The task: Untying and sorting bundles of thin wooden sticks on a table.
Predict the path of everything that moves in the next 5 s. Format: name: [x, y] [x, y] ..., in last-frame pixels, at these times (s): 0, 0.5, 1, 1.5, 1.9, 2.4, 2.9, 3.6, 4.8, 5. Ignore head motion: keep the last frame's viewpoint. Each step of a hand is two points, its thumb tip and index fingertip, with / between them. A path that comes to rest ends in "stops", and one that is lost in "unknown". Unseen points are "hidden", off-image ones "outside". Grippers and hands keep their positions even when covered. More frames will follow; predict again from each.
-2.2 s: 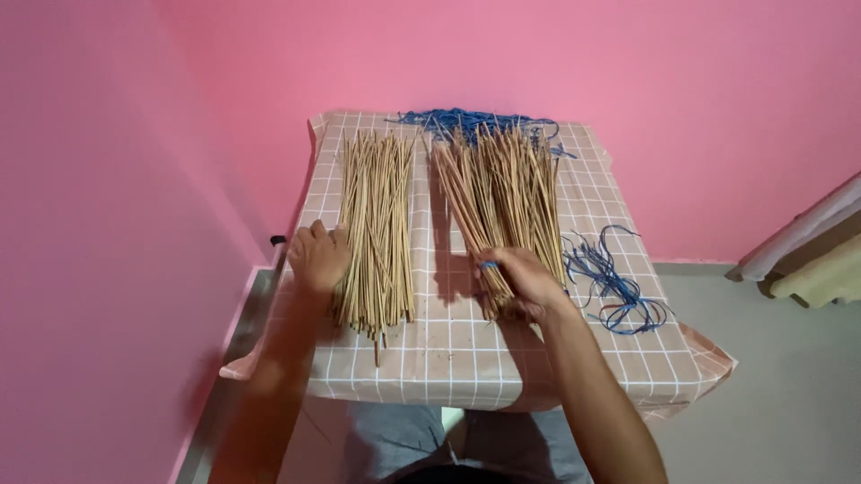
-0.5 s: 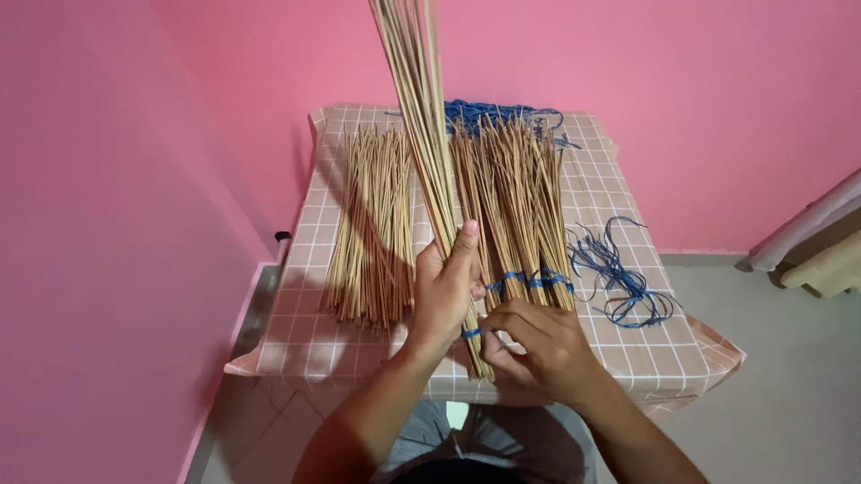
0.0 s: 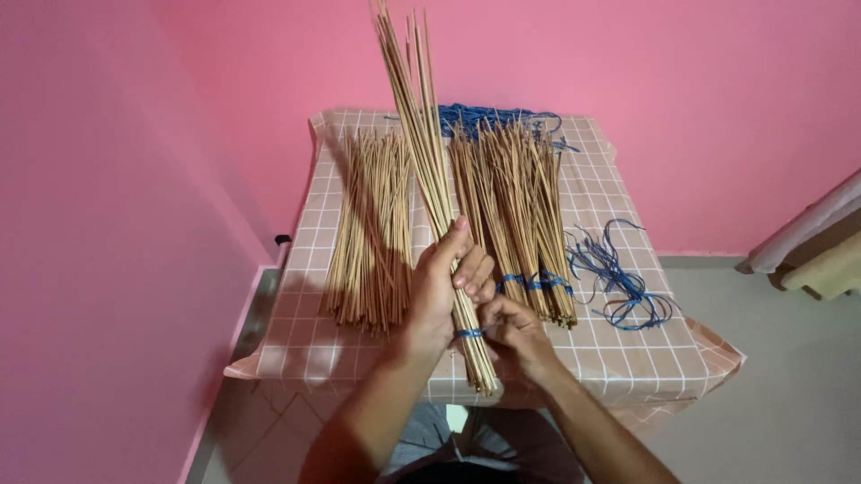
bundle of thin wooden sticks: [433, 202] [421, 196] [420, 201] [429, 208] [421, 204] [364, 186] [375, 188] [319, 203] hidden hidden
blue string: [468, 333] [467, 329] [469, 327] [473, 328] [478, 322] [494, 316] [491, 334] [630, 261] [607, 252] hidden
left hand: [457, 220]/[464, 264] [450, 223]/[457, 266] [447, 226]/[456, 272] [453, 223]/[461, 273] [447, 221]/[457, 271] [420, 221]/[439, 271] [424, 223]/[437, 270] [340, 221]/[320, 217] [419, 242]/[357, 211] [415, 234]/[354, 210]
right hand: [490, 331]/[489, 329] [490, 338]/[485, 321] [485, 327]/[487, 314] [528, 322]/[501, 332] [497, 327]/[477, 307] [491, 356]/[478, 329] [507, 331]/[498, 334] [631, 247]/[636, 250] [591, 253]/[603, 245] [600, 265]/[617, 230]

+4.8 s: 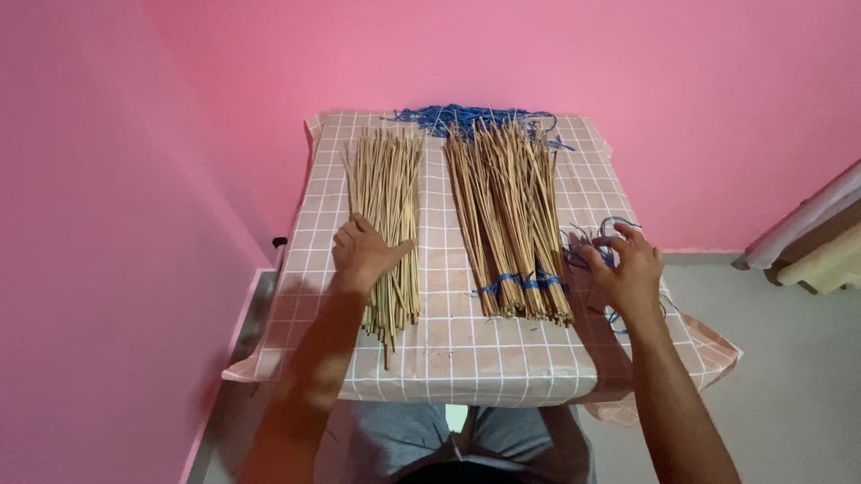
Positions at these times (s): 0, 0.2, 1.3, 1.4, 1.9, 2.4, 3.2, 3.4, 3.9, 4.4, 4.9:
bundle of thin wooden sticks: hidden hidden [485, 215] [485, 214] [474, 210] [447, 207] [407, 202] [356, 192] [338, 203] [333, 224] hidden
blue string: hidden hidden [510, 277] [510, 277] [487, 260] [453, 308] [456, 315] [462, 309] [631, 258] [605, 248] hidden
left hand: [414, 243]/[352, 213] [411, 236]/[349, 213] [506, 232]/[507, 220] [506, 238]/[507, 224] [489, 232]/[467, 206] [449, 246]/[445, 210] [425, 238]/[424, 210] [402, 227]/[393, 208] [353, 223]/[334, 194] [338, 244]/[320, 227] [345, 227]/[315, 221]
right hand: [585, 252]/[597, 243] [595, 263]/[612, 228] [557, 247]/[560, 241] [589, 233]/[591, 231] [584, 244]/[596, 234] [475, 319]/[470, 305] [474, 330]/[471, 326] [482, 348]/[480, 347] [638, 246]/[631, 243] [597, 251]/[605, 242] [515, 255]/[519, 247]

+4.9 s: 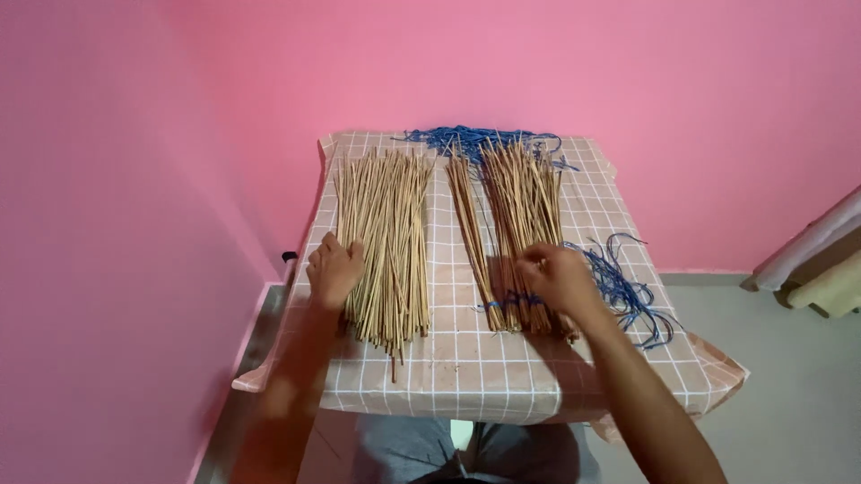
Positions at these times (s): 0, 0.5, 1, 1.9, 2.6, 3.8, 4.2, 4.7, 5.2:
bundle of thin wooden sticks: [472, 242] [472, 242] [479, 269] [462, 189] [461, 187] [399, 183] [379, 211] [370, 241] hidden
blue string: [490, 305] [483, 299] [522, 350] [481, 318] [477, 317] [612, 290] [598, 270] hidden hidden
left hand: [356, 241]/[327, 235] [352, 235]/[318, 227] [480, 258]/[517, 271] [490, 220]/[493, 222] [486, 222]/[485, 212] [428, 206]/[432, 214] [391, 247]/[384, 249] [384, 255]/[364, 239] [381, 239]/[356, 231]
right hand: [520, 270]/[524, 262] [477, 271]/[488, 276] [493, 293]/[482, 292] [495, 328]/[496, 314] [491, 322]/[496, 317] [630, 286]/[620, 294] [602, 267]/[599, 264] [543, 266]/[555, 264] [533, 260]/[548, 269]

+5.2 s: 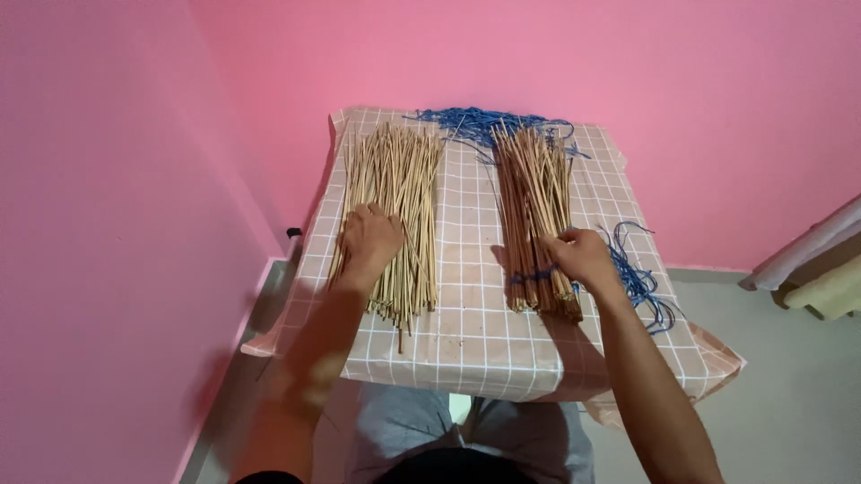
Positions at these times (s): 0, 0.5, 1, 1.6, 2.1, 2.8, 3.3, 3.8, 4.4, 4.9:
bundle of thin wooden sticks: [545, 219] [543, 226] [505, 174] [491, 150] [458, 147] [407, 178] [386, 205] hidden hidden hidden
blue string: hidden [557, 286] [508, 274] [495, 261] [503, 242] [671, 240] [622, 241] hidden hidden hidden
left hand: [395, 215]/[370, 206] [518, 224]/[525, 231] [522, 203]/[528, 217] [511, 186]/[509, 189] [486, 161]/[496, 186] [415, 193]/[399, 178] [387, 228]/[370, 205] [412, 220]/[373, 223] [453, 229]/[420, 200] [501, 266]/[480, 234]
right hand: [545, 243]/[558, 254] [557, 259]/[540, 264] [537, 261]/[531, 258] [511, 271]/[512, 265] [517, 283]/[508, 286] [680, 219]/[676, 218] [607, 246]/[614, 235] [581, 293]/[573, 270] [597, 263]/[602, 246] [553, 250]/[558, 268]

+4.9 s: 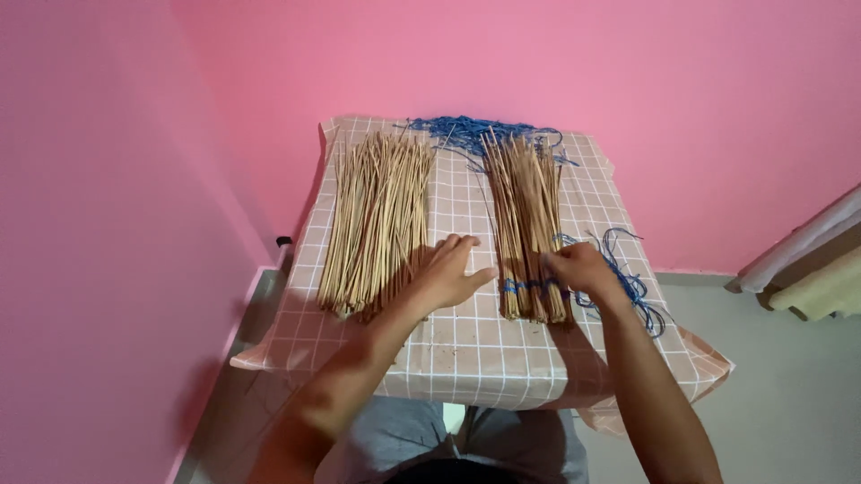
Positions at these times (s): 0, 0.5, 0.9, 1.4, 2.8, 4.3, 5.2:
bundle of thin wooden sticks: [541, 226] [539, 236] [521, 214] [488, 175] [378, 171] hidden hidden
blue string: hidden [544, 288] [511, 291] [497, 288] [657, 312] [609, 264] hidden
left hand: [493, 273]/[471, 240] [531, 246]/[552, 274] [518, 244]/[529, 253] [498, 233]/[511, 238] [415, 199]/[427, 203] [403, 235]/[354, 213] [392, 220]/[353, 214]
right hand: [544, 255]/[550, 273] [549, 262]/[541, 280] [542, 273]/[531, 273] [509, 299]/[511, 289] [663, 308]/[659, 308] [594, 263]/[602, 258] [542, 275]/[550, 270]

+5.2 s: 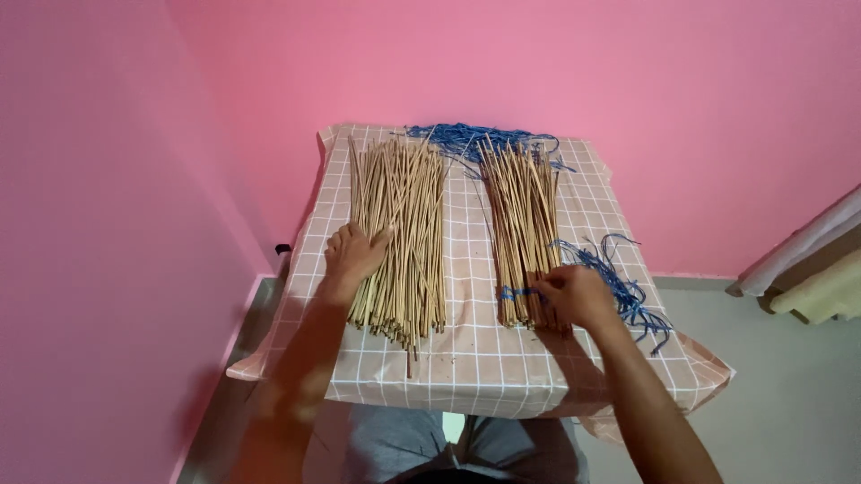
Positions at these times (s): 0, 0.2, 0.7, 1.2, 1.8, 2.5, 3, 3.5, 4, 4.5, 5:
bundle of thin wooden sticks: hidden [513, 233] [516, 234] [529, 233] [531, 272] [500, 200] [464, 188] [469, 177] [445, 180] [390, 188] [342, 188]
blue string: hidden hidden hidden [551, 279] [556, 354] [509, 329] [481, 313] [487, 306] [478, 292] [536, 310] [741, 269]
left hand: [389, 228]/[351, 222] [382, 227]/[346, 222] [371, 226]/[338, 224] [368, 222]/[340, 219] [412, 243]/[389, 223] [496, 299]/[495, 285] [481, 273]/[475, 261] [486, 262]/[476, 247] [468, 247]/[482, 243] [420, 229]/[434, 231] [362, 223]/[372, 220]
right hand: [539, 282]/[548, 276] [505, 283]/[532, 291] [494, 292]/[515, 288] [547, 271]/[531, 275] [549, 332]/[528, 332] [484, 322]/[488, 297] [478, 336]/[484, 310] [506, 315]/[504, 300] [499, 310]/[496, 313] [581, 313]/[576, 324] [822, 265]/[802, 274]

